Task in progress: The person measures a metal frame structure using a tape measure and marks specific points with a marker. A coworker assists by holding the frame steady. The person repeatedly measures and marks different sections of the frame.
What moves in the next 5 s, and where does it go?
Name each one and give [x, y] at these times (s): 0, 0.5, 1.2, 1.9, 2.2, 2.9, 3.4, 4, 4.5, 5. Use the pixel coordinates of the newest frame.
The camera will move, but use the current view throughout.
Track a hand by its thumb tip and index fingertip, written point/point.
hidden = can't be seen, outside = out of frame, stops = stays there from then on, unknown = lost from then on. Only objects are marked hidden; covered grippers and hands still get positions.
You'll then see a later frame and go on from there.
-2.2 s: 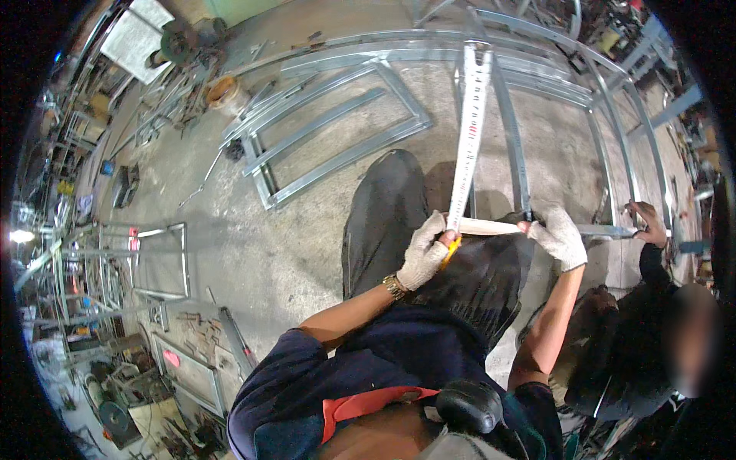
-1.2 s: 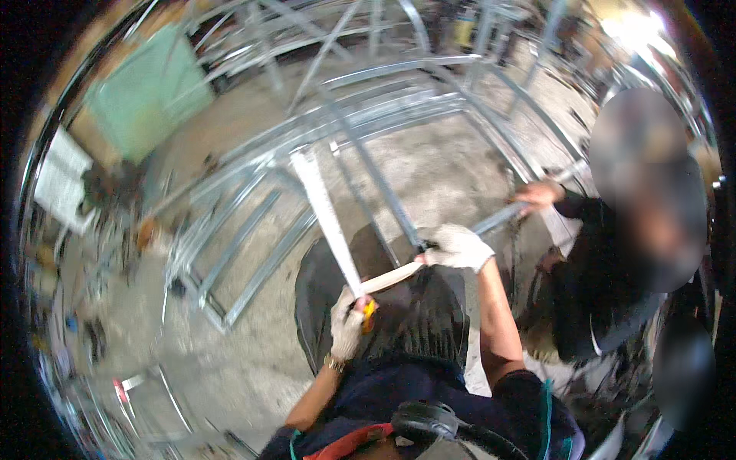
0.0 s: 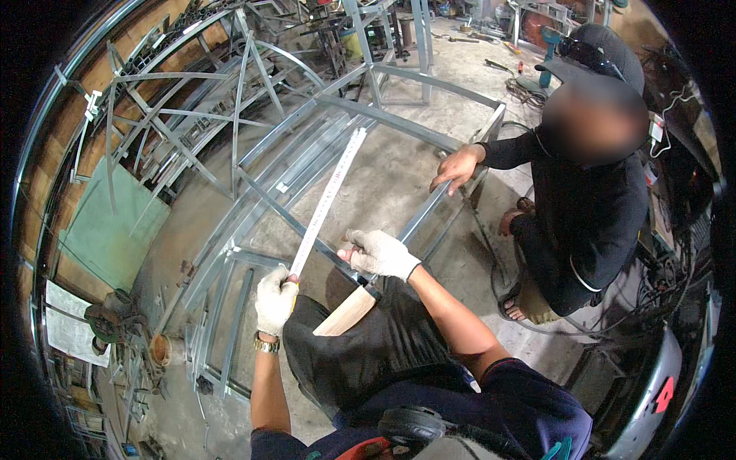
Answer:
yellow tape measure: [292, 294] [296, 305] [262, 397] [275, 394] [297, 381] [306, 370] [304, 360] [302, 359] [296, 363] [291, 362]
left hand: [292, 280]/[288, 281] [299, 307]/[294, 306] [276, 381]/[271, 385] [286, 376]/[279, 381] [310, 360]/[311, 356] [323, 352]/[325, 346] [319, 340]/[322, 338] [319, 338]/[321, 337] [312, 342]/[315, 336] [310, 343]/[315, 344]
right hand: [339, 252]/[353, 251] [370, 218]/[363, 223] [433, 211]/[429, 218] [424, 225]/[420, 228] [416, 238]/[418, 244] [407, 243]/[415, 251] [406, 236]/[413, 242] [407, 235]/[416, 243] [421, 222]/[421, 240] [412, 225]/[409, 232]

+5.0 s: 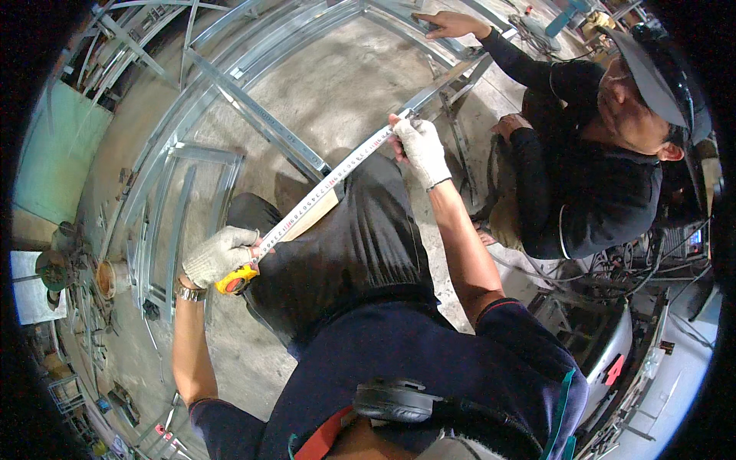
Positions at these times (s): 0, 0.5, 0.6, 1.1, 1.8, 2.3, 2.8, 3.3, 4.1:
yellow tape measure: [237, 279] [239, 278] [241, 278] [246, 274] [245, 273] [244, 274] [244, 277] [227, 293] [238, 280]
blue marker pen: hidden hidden hidden hidden hidden hidden [619, 195] [440, 223] [445, 242]
left hand: [259, 254]/[264, 254] [257, 251]/[260, 239] [260, 251]/[265, 247] [263, 247]/[272, 245] [270, 248]/[273, 241] [266, 249]/[269, 238] [265, 251]/[274, 251] [242, 260]/[244, 259] [256, 254]/[254, 249]
right hand: [393, 119]/[387, 127] [391, 114]/[393, 129] [393, 112]/[396, 128] [405, 105]/[406, 128] [434, 25]/[428, 14] [433, 28]/[418, 8] [461, 59]/[461, 41] [438, 220]/[433, 220] [430, 243]/[435, 254]

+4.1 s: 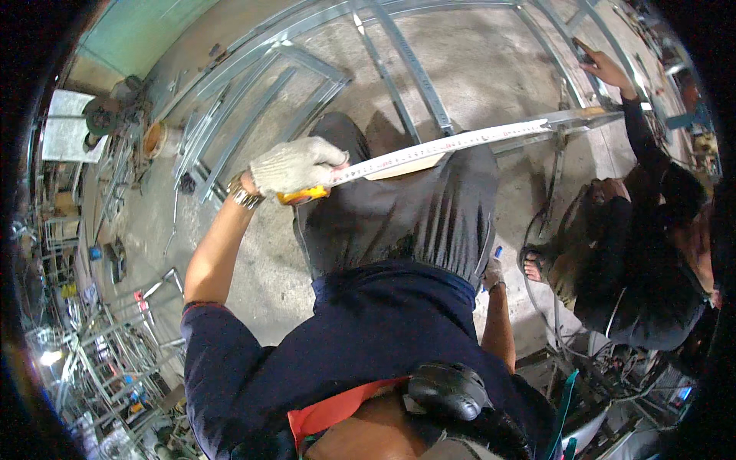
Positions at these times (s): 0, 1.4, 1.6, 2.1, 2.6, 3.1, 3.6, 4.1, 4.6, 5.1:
yellow tape measure: [302, 194] [306, 189] [306, 191] [299, 195] [292, 195] stops
blue marker pen: [497, 255] [500, 253] [501, 253] [524, 229] [569, 175] [599, 125] [569, 113] [564, 109] [568, 109] [562, 107]
left hand: [335, 178]/[333, 171] [342, 177]/[340, 178] [341, 177]/[339, 173] [331, 182]/[332, 179] [327, 178]/[327, 178] [324, 175]/[328, 176] [312, 169]/[314, 165] [320, 174]/[320, 169] stops
right hand: [483, 248]/[482, 260] [482, 246]/[480, 255] [483, 246]/[480, 255] [496, 232]/[513, 215] [586, 151]/[583, 126] [582, 116]/[567, 115] [551, 116]/[549, 112] stops

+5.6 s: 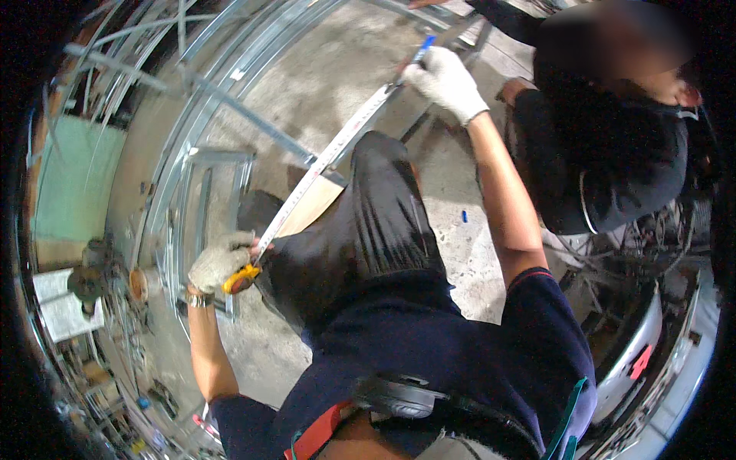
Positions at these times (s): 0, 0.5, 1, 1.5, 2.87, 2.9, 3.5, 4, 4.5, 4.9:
yellow tape measure: [241, 279] [246, 275] [244, 271] [248, 272] [241, 283] [242, 278] [242, 220] [275, 168] [282, 161] [274, 161]
blue marker pen: [419, 55] [435, 50] [439, 51] [438, 51] [410, 60] [412, 55] [459, 110] [458, 145] [458, 155] [457, 110]
left hand: [254, 254]/[258, 250] [260, 248]/[264, 240] [261, 242]/[263, 240] [267, 249]/[272, 247] [255, 251]/[260, 250] [254, 249]/[259, 249] [253, 190]/[260, 186] [298, 136]/[293, 138] [304, 129]/[304, 127] [292, 127]/[298, 124]
right hand: [402, 72]/[416, 75] [421, 60]/[415, 61] [426, 61]/[420, 62] [427, 59]/[419, 59] [400, 77]/[405, 75] [400, 75]/[406, 74] [439, 108]/[439, 113] [440, 145]/[443, 149] [444, 152]/[442, 158] [448, 115]/[440, 108]

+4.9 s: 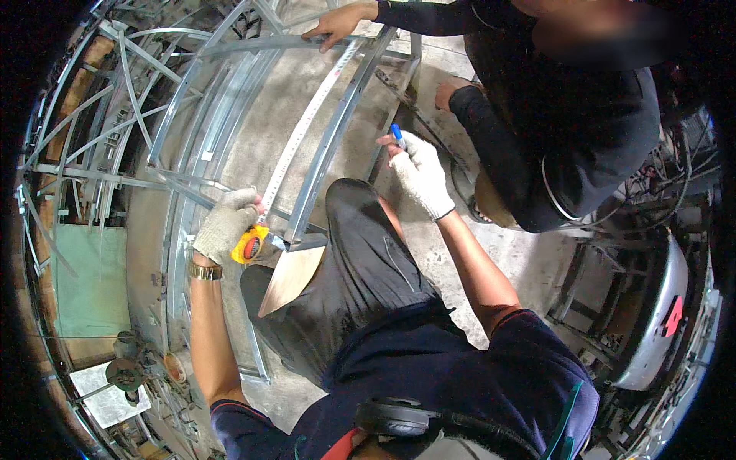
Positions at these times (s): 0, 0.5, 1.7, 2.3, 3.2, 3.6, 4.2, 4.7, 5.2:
yellow tape measure: [250, 244] [255, 241] [265, 242] [272, 241] [281, 237] stops
blue marker pen: [399, 138] [399, 153] [397, 162] [403, 165] stops
left hand: [255, 209]/[260, 203] [261, 212]/[267, 208] [272, 212]/[276, 212] [283, 210]/[283, 210] [285, 202]/[284, 195] stops
right hand: [391, 148]/[383, 142] [391, 164]/[381, 161] [391, 175]/[382, 171] [395, 175]/[385, 173] [399, 176]/[389, 174] stops

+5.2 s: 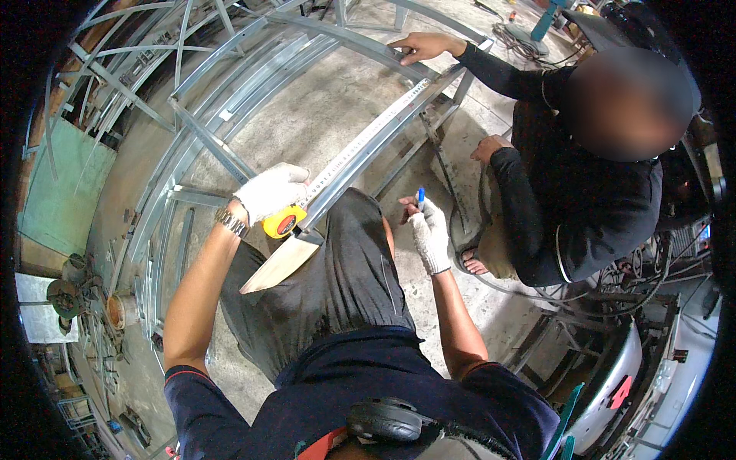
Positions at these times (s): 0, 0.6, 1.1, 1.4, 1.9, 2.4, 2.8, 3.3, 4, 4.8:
yellow tape measure: [284, 221] [285, 221] [287, 221] [288, 221] [273, 226] [221, 278] [228, 284] [262, 257] [323, 183] [318, 182]
blue marker pen: [421, 199] [422, 197] [421, 200] [421, 201] [428, 197] [427, 137] [404, 112] [396, 104] [396, 102] [449, 73]
left hand: [302, 191]/[304, 183] [305, 192]/[306, 184] [305, 192]/[308, 185] [306, 189]/[309, 184] [296, 195]/[293, 184] [237, 248]/[232, 243] [246, 258]/[239, 253] [293, 207]/[283, 198] [355, 156]/[345, 153] [349, 161]/[350, 158]
right hand: [410, 207]/[402, 204] [410, 205]/[401, 201] [409, 205]/[400, 202] [409, 207]/[400, 204] [416, 203]/[407, 200] [407, 141]/[407, 130] [388, 120]/[391, 124] [389, 119]/[396, 123] [391, 116]/[396, 120] [427, 79]/[418, 84]

